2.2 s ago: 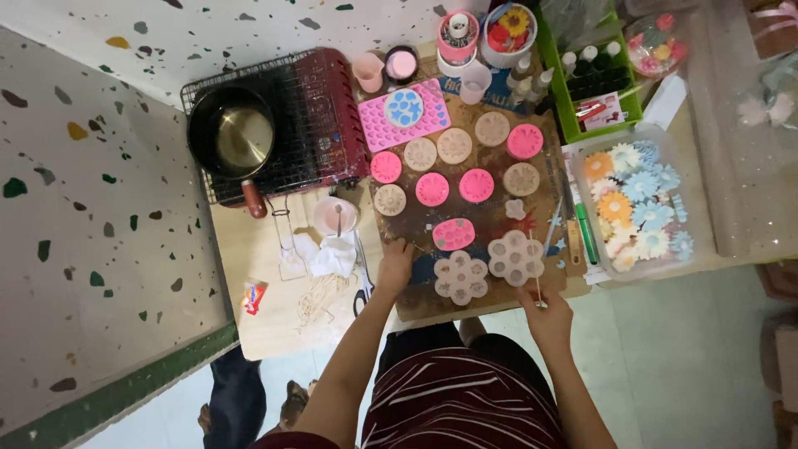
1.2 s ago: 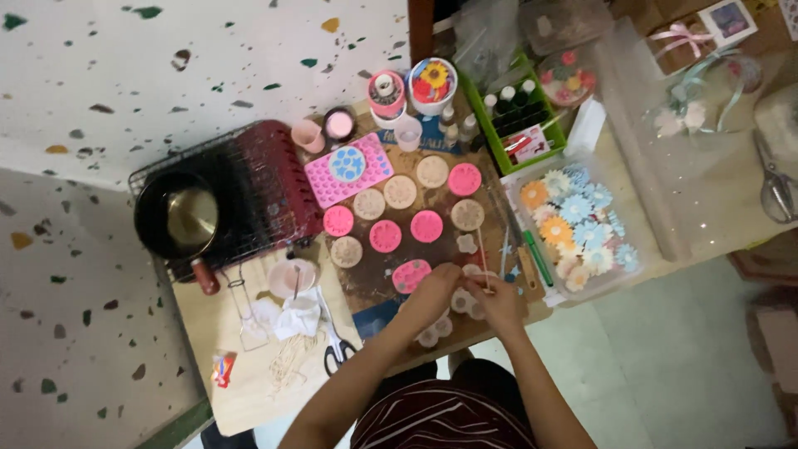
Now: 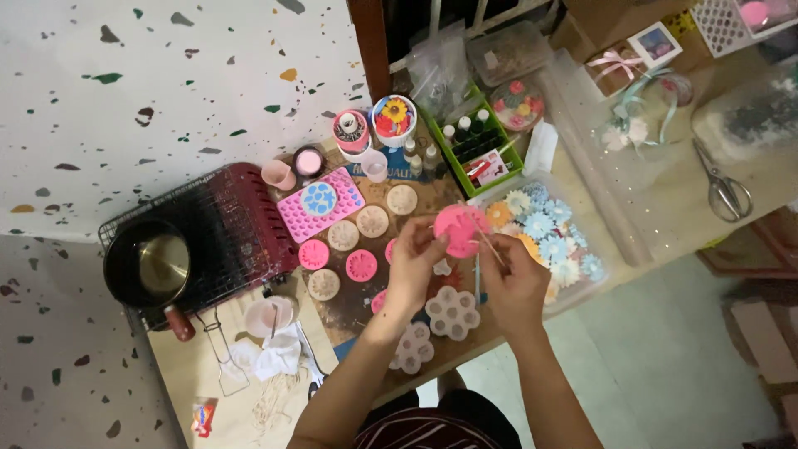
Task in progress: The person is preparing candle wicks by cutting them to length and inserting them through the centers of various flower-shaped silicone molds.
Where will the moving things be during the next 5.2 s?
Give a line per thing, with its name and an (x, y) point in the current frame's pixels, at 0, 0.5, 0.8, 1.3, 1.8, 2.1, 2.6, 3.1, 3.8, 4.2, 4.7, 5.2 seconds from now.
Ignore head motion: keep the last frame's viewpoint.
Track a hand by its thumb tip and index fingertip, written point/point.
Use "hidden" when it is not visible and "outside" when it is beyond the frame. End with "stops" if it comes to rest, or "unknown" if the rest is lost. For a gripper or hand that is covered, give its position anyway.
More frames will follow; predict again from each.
thin wooden skewer: (486, 243) (476, 289) (471, 304) (475, 317) (440, 310) (442, 320) (479, 328) (485, 344) (514, 359) (516, 365) stops
round pink silicone flower mold: (461, 231) (454, 283) (450, 297) (453, 307) (458, 304) (453, 315) (445, 321) (446, 327) (457, 367) (457, 372) (459, 376) (463, 377)
left hand: (444, 235)/(440, 221) (431, 290)/(432, 268) (428, 306)/(430, 282) (431, 316)/(431, 291) (449, 331)/(441, 310) (435, 324)/(432, 300) (434, 331)/(426, 293) (438, 332)/(421, 292) (452, 372)/(439, 309) (450, 376)/(442, 314) (452, 379)/(446, 316) (455, 381)/(450, 319)
right hand: (484, 249)/(488, 243) (474, 297)/(481, 289) (467, 310)/(474, 300) (462, 322)/(468, 310) (464, 323)/(474, 315) (457, 328)/(465, 323) (460, 337)/(458, 329) (492, 366)/(485, 354) (497, 367)/(507, 359) (496, 366)/(509, 365) (499, 367)/(513, 364) (503, 366)/(518, 366)

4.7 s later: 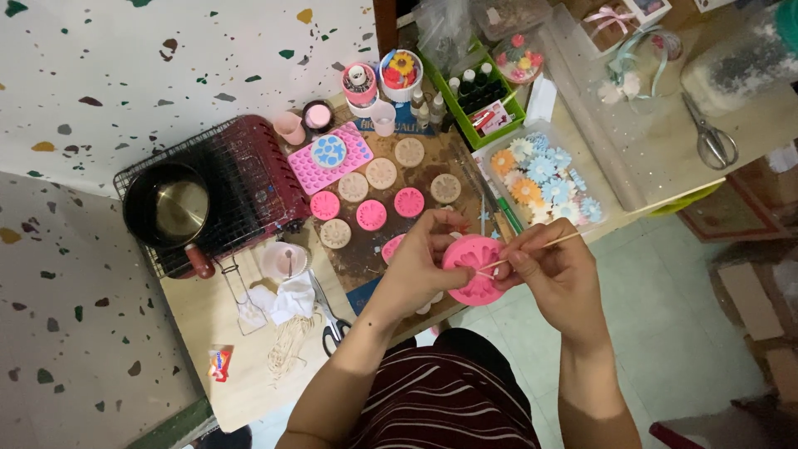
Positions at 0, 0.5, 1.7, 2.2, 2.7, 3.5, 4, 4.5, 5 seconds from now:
thin wooden skewer: (532, 249) (534, 251) (578, 259) (585, 242) (468, 206) (465, 168) (459, 154) (462, 162) (384, 215)
round pink silicone flower mold: (475, 271) (479, 272) (474, 261) (477, 255) (463, 231) (439, 189) (439, 161) stops
round beige silicone flower mold: (445, 188) (445, 188) (445, 188) (445, 188) (445, 188) (445, 188) (445, 188) (446, 185) (360, 255)
left hand: (469, 272)/(461, 221) (472, 274)/(465, 224) (464, 267)/(449, 219) (465, 256)/(454, 216) (449, 233)/(447, 220) (416, 197)/(414, 191) (325, 275)/(343, 281) (344, 267)/(338, 271) (354, 248)/(356, 244)
right hand: (514, 253)/(528, 249) (517, 253)/(532, 251) (493, 256)/(497, 254) (515, 244)/(526, 241) (464, 242)/(478, 233) (450, 190)/(455, 189) (449, 163)/(455, 165) (451, 187)/(468, 189) (378, 243)/(376, 239)

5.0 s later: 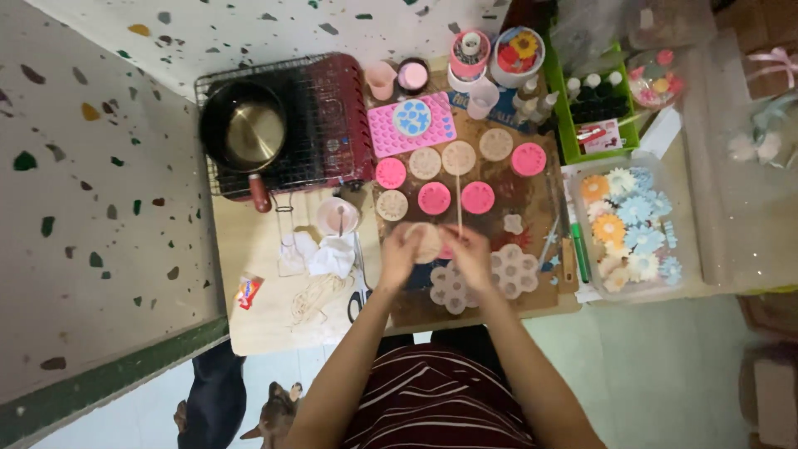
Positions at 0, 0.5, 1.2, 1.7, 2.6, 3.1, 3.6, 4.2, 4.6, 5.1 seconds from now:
thin wooden skewer: (459, 207) (401, 235) hidden hidden (451, 260) (456, 268) (473, 252) (552, 220) (560, 182) (570, 208)
round beige silicone flower mold: (424, 242) (371, 257) (374, 259) (385, 267) (443, 281) (464, 278) (489, 262) (519, 240) (524, 200) (528, 191)
left hand: (420, 231)/(420, 226) (355, 250)/(368, 244) (354, 263)/(365, 246) (365, 276)/(375, 253) (419, 289)/(430, 266) (449, 294)/(455, 271) (472, 273)/(477, 257) (511, 233)/(513, 230) (483, 236)/(484, 236) (460, 260)/(464, 261)
right hand: (443, 234)/(441, 228) (415, 259)/(420, 254) (421, 266)/(416, 249) (454, 238)/(450, 237) (459, 294)/(465, 280) (469, 293)/(472, 279) (487, 278)/(491, 263) (531, 244)/(531, 244) (533, 200)/(543, 206) (565, 234)/(565, 237)

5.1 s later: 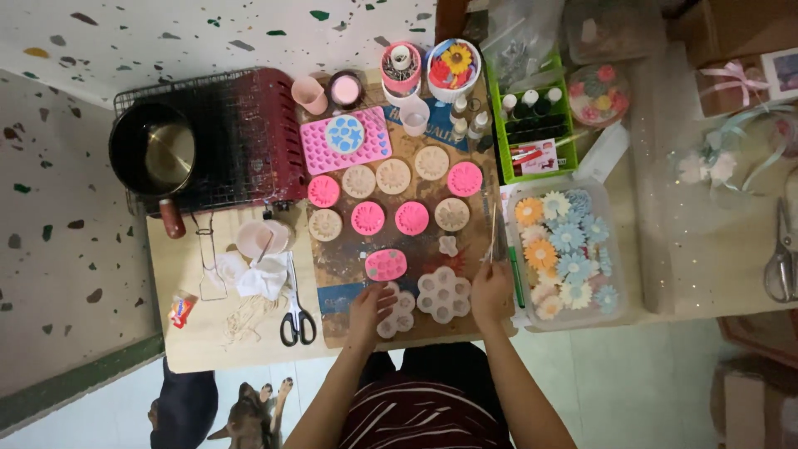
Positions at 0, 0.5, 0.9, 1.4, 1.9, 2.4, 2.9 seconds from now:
left hand: (377, 286)/(386, 286) (376, 298)/(384, 293) (351, 309)/(359, 304) (351, 311)/(357, 306) (345, 318)/(351, 311) (339, 311)/(345, 304) (411, 313)/(387, 260)
right hand: (485, 262)/(487, 263) (446, 218)/(443, 210) (453, 223)/(449, 211) (450, 219)/(452, 208) (457, 218)/(458, 210) (481, 137)/(486, 128) (486, 216)/(507, 227)

